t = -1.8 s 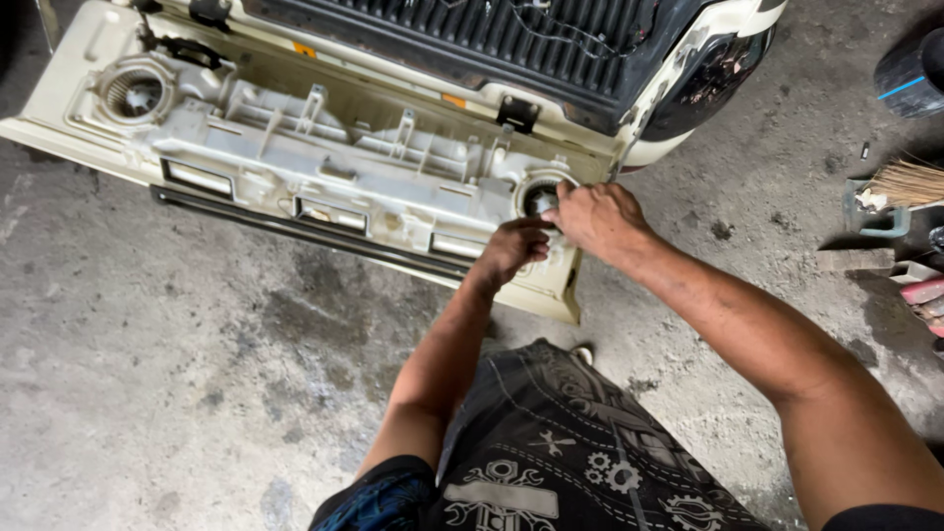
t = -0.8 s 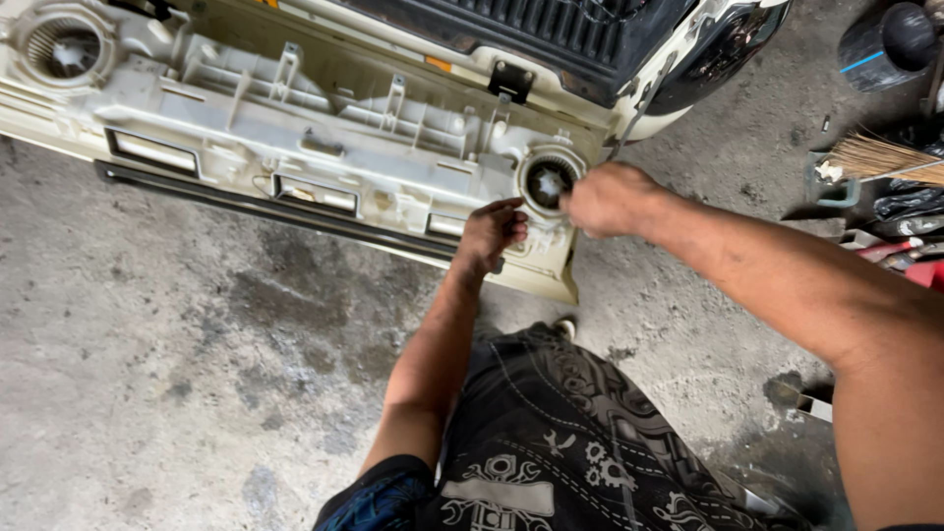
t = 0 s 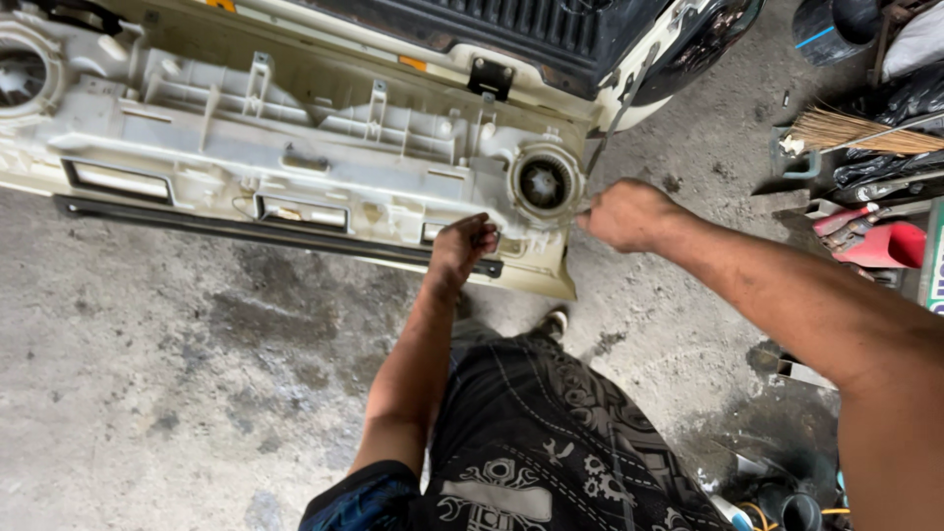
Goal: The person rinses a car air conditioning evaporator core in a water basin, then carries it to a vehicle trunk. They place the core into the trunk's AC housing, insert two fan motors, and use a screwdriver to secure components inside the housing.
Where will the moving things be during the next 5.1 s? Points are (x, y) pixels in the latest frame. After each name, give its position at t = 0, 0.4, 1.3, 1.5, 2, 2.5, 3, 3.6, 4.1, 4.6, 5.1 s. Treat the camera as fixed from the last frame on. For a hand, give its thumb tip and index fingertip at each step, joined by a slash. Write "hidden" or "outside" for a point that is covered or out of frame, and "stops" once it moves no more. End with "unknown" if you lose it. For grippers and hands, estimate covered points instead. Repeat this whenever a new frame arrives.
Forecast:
screwdriver with dark teal handle: (578, 218) (576, 220) (571, 212) (580, 219) (598, 216) (583, 216) (583, 221) (581, 214) (574, 219) (533, 244) (493, 269)
left hand: (477, 221)/(488, 215) (480, 221)/(491, 218) (486, 217)/(497, 215) (487, 215)/(499, 213) (485, 216)/(497, 213) (491, 217)/(502, 216) (483, 211)/(495, 210) (474, 220)/(486, 218) (463, 231)/(474, 229) (435, 257)/(445, 255) (409, 255)/(415, 252)
right hand: (606, 222)/(610, 215) (610, 216)/(612, 214) (601, 222)/(590, 207) (597, 210)/(600, 210) (601, 211)/(616, 218) (594, 210)/(603, 213) (598, 219)/(610, 220) (592, 210)/(602, 211) (576, 198)/(594, 211) (584, 207)/(601, 206) (565, 246)/(580, 248)

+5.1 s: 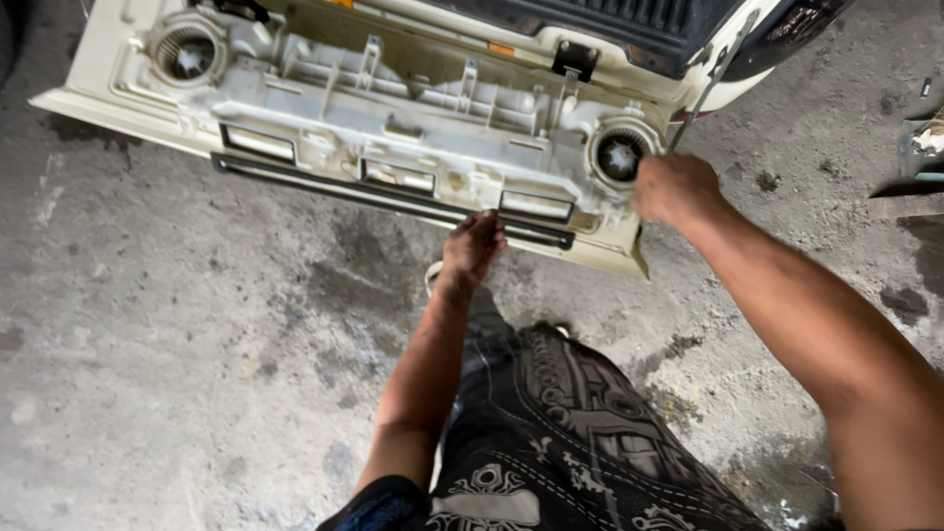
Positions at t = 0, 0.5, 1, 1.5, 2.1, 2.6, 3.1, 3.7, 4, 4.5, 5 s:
screwdriver with dark teal handle: (567, 225) (527, 247) (510, 251) (498, 237) (504, 244) (501, 244) (472, 208) (477, 190) (473, 151) (455, 135) (450, 131)
left hand: (487, 217)/(493, 216) (468, 200)/(480, 199) (477, 198)/(483, 205) (477, 186)/(474, 198) (476, 196)/(481, 202) (489, 206)/(497, 212) (482, 206)/(493, 209) (488, 208)/(496, 214) (475, 189)/(474, 177) (474, 149)/(469, 129) (475, 157)/(465, 144)
right hand: (642, 207)/(658, 209) (540, 268)/(557, 261) (516, 274)/(534, 273) (501, 262)/(520, 258) (521, 264)/(527, 264) (507, 265)/(524, 267) (468, 229)/(488, 223) (477, 198)/(490, 196) (480, 168)/(477, 153) (462, 125)/(494, 136) (460, 128)/(470, 124)

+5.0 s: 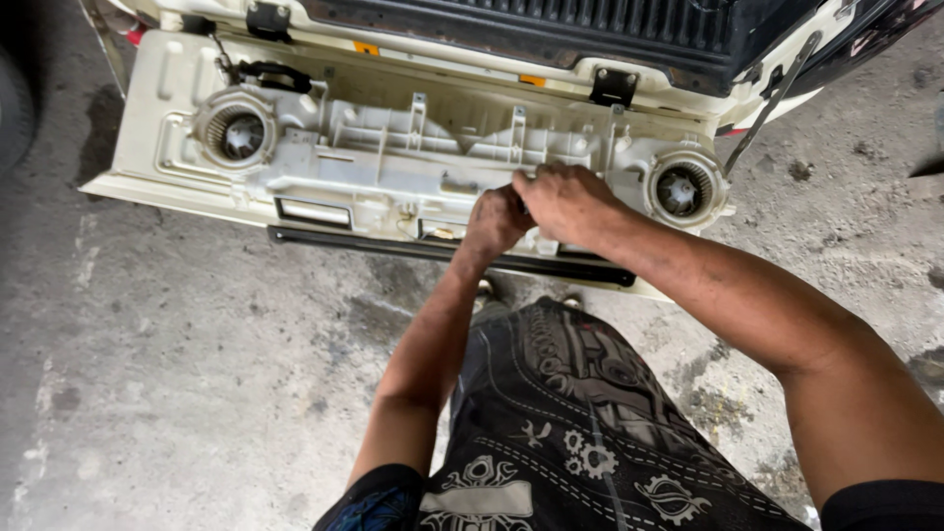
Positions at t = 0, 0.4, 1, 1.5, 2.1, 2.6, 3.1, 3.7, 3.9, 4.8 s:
screwdriver with dark teal handle: (522, 198) (529, 210) (532, 213) (520, 203) (507, 211) (515, 205) (518, 221) (529, 207) (513, 216) (521, 216)
left hand: (540, 212)/(528, 200) (533, 219)/(530, 199) (544, 215)/(535, 200) (534, 209)/(531, 193) (523, 213)/(522, 211) (505, 208)/(508, 193) (415, 206)/(425, 201) (383, 212)/(393, 205) (376, 211)/(387, 204) (375, 218)/(387, 209)
right hand: (533, 195)/(542, 188) (516, 212)/(557, 211) (554, 214)/(555, 207) (524, 215)/(554, 212) (516, 220)/(545, 226) (540, 212)/(527, 203) (542, 221)/(552, 219) (544, 190)/(562, 194) (539, 209)/(534, 205) (532, 220)/(539, 205)

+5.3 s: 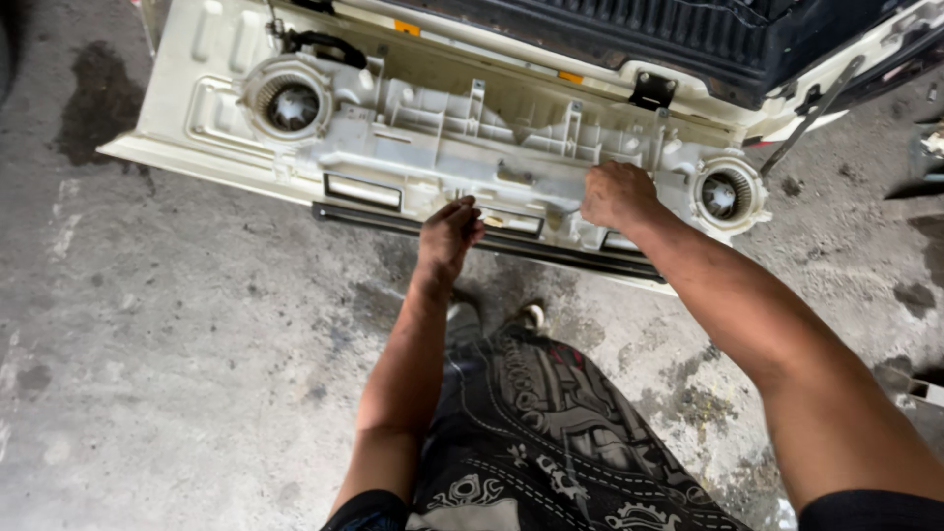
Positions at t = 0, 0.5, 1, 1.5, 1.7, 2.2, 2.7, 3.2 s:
screwdriver with dark teal handle: (583, 211) (584, 279) (554, 284) (507, 271) (486, 265) (457, 236) (459, 202) (434, 161)
left hand: (466, 208)/(473, 199) (490, 218)/(499, 225) (485, 213)/(493, 224) (461, 207)/(469, 213) (467, 213)/(473, 217) (473, 219)/(479, 222) (477, 221)/(477, 230) (460, 182)/(462, 160)
right hand: (596, 212)/(603, 208) (608, 311)/(620, 292) (573, 315)/(588, 301) (519, 300)/(538, 291) (489, 288)/(512, 281) (451, 257)/(475, 253) (463, 221)/(469, 212) (447, 174)/(451, 145)

